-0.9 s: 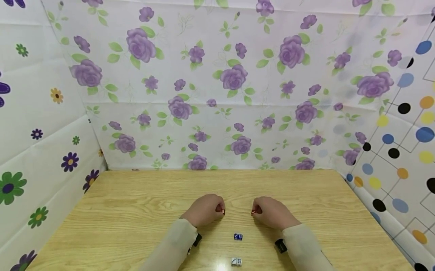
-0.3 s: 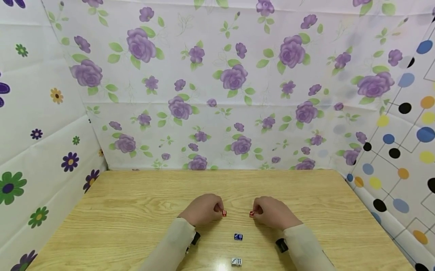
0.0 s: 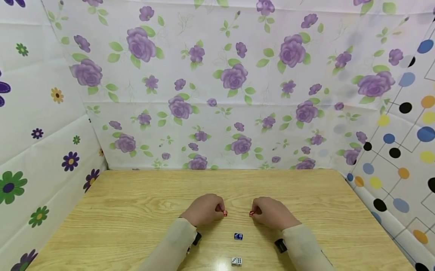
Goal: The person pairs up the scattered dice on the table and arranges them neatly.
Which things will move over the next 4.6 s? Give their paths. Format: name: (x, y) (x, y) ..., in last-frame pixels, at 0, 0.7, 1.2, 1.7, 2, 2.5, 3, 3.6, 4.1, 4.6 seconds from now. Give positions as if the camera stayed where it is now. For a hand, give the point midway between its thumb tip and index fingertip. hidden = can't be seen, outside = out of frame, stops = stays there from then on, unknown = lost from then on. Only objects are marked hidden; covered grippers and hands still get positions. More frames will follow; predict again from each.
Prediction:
red die: (225, 213) (230, 215) (231, 215) (233, 217) (233, 217) (233, 217) (234, 216) (236, 216) stops
red die: (251, 214) (248, 215) (246, 215) (245, 216) stops
left hand: (221, 212) (224, 213) (226, 215) (229, 216) (229, 215) (228, 215) (229, 215) stops

